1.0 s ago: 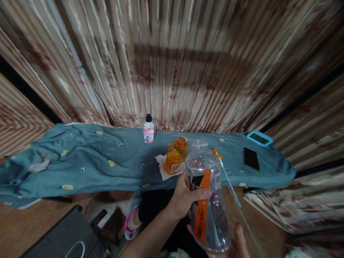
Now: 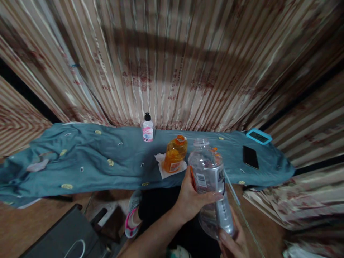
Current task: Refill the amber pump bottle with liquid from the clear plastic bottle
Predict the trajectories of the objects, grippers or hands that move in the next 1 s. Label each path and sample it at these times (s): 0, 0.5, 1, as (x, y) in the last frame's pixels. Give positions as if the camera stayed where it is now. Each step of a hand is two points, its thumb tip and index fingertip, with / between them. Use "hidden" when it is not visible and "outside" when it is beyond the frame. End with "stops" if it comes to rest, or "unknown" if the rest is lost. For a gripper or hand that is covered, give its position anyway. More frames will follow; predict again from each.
left hand: (226, 198)/(208, 165) (222, 197)/(208, 167) (177, 163)/(166, 146)
right hand: (221, 227)/(224, 205) (234, 220)/(216, 208) (230, 210)/(214, 200)

